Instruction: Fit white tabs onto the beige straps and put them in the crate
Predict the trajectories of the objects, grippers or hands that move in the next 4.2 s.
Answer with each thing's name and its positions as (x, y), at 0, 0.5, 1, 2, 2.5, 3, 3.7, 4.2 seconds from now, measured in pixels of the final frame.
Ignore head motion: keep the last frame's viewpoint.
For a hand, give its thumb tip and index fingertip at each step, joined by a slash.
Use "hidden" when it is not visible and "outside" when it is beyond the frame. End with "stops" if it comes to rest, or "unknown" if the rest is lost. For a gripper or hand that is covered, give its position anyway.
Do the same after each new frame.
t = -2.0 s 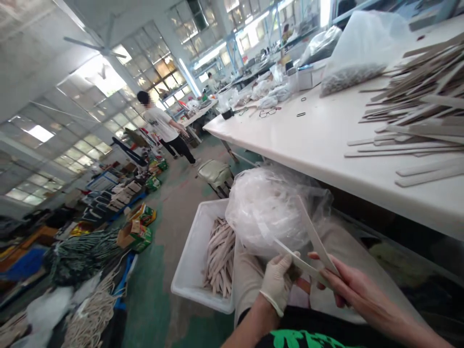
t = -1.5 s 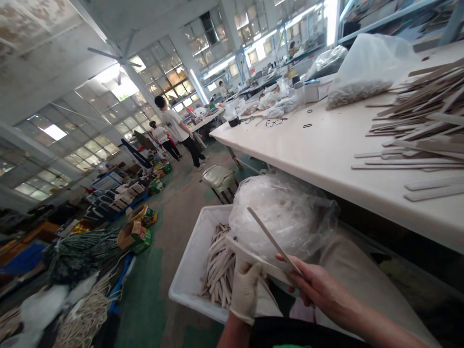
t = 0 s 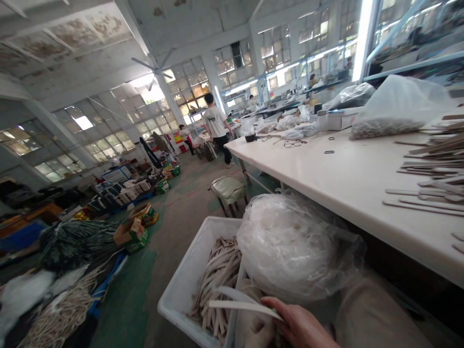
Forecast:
beige strap: (243, 296) (278, 329) (274, 300) (308, 341) (291, 330) (285, 338) outside outside
beige strap: (250, 306) (274, 313) (288, 294) (366, 335) (305, 311) (311, 338) (334, 263) (341, 253)
translucent white plastic sleeve: (226, 290) (248, 314) (231, 274) (252, 307) (251, 314) (261, 345) outside outside
left hand: (266, 314)/(264, 315) (276, 319)/(277, 318) (256, 291)/(250, 272) (273, 314)/(273, 299) (292, 333)/(302, 326) unknown
right hand: (275, 320)/(261, 305) (294, 332)/(280, 312) (297, 321)/(289, 310) outside outside/(294, 328) (306, 343)/(306, 344) (327, 292)/(326, 303) (338, 279)/(328, 285)

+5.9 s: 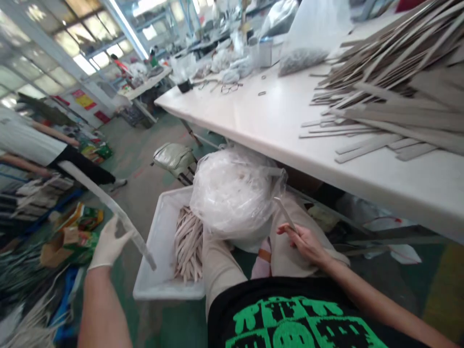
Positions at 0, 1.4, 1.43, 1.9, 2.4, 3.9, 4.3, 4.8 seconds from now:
beige strap: (287, 217) (264, 208) (260, 209) (254, 194) (230, 213) (240, 232) (235, 254) (235, 253)
translucent white plastic sleeve: hidden (229, 215) (229, 216) (229, 230) hidden (116, 281) (188, 291) (200, 262)
right hand: (285, 225)/(279, 231) (263, 222)/(258, 232) (259, 223)/(254, 232) (246, 214)/(246, 221) (232, 228)/(235, 231) (241, 237)/(243, 243) (242, 260)/(251, 271) (240, 258)/(249, 269)

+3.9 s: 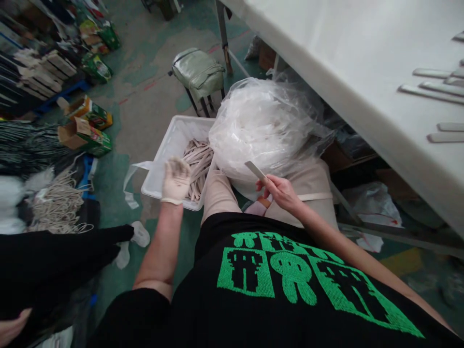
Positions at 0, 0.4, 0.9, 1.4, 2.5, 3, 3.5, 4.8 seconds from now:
beige strap: (260, 175) (245, 192) (245, 191) (242, 188) (245, 182) (243, 187) (247, 185) (257, 222)
translucent white plastic sleeve: (134, 172) (194, 204) (209, 187) (214, 185) (210, 179) (225, 178) (229, 180) (249, 218)
left hand: (163, 162)/(171, 155) (215, 175)/(218, 175) (219, 174)/(223, 174) (230, 178)/(232, 177) (227, 180)/(232, 175) (237, 180)/(242, 176) (229, 179)/(233, 175) (207, 174)/(209, 168)
right hand: (261, 178)/(256, 186) (251, 198)/(254, 208) (249, 196)/(253, 207) (243, 193)/(246, 203) (252, 183)/(243, 170) (253, 188)/(245, 176) (254, 193)/(247, 177) (300, 201)/(294, 208)

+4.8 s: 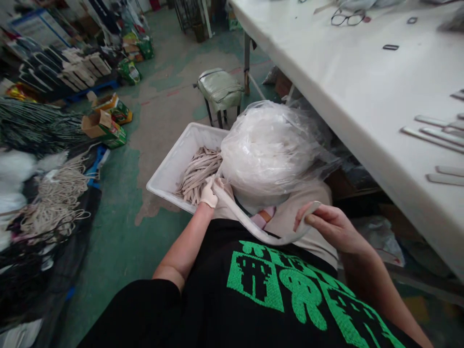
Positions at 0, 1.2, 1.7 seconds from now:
beige strap: (257, 233) (299, 207) (261, 206)
translucent white plastic sleeve: (250, 227) (296, 211) (256, 205)
left hand: (214, 180)/(217, 174) (280, 220)/(275, 214) (222, 175)/(230, 166)
right hand: (302, 215)/(296, 222) (335, 199)/(323, 195) (326, 203)/(322, 196)

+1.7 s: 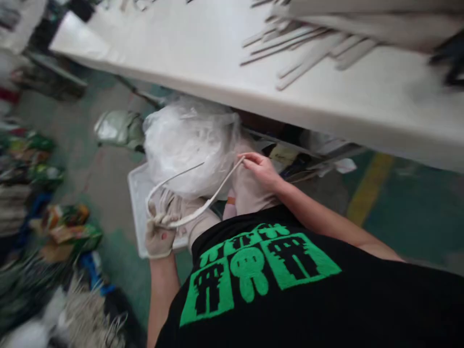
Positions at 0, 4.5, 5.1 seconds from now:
bunch of beige straps: (392, 15) (427, 27) outside
right hand: (242, 161)/(237, 158) (414, 15)/outside unknown

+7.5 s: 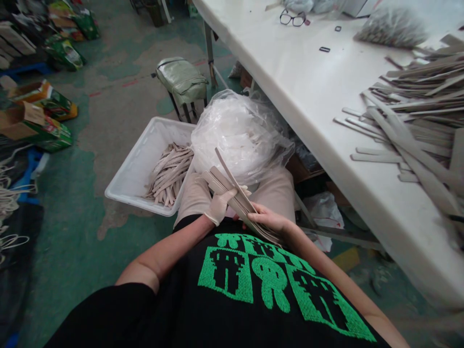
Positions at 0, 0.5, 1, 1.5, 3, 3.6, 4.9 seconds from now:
bunch of beige straps: (245, 207) (253, 201) (262, 198) (276, 193) (259, 176) (287, 190) (227, 201)
translucent white plastic sleeve: hidden hidden hidden hidden (233, 187) (236, 180) (155, 199)
left hand: (239, 187)/(246, 187) (243, 189)/(243, 195) (247, 181)/(249, 188) (238, 143)/(236, 139) (239, 194)/(239, 189) (234, 171)/(232, 177) (183, 203)/(183, 196)
right hand: (247, 216)/(237, 218) (246, 205)/(247, 215) (251, 199)/(252, 204) (264, 191)/(261, 197) (246, 177)/(244, 178) (269, 189)/(267, 193) (214, 213)/(222, 216)

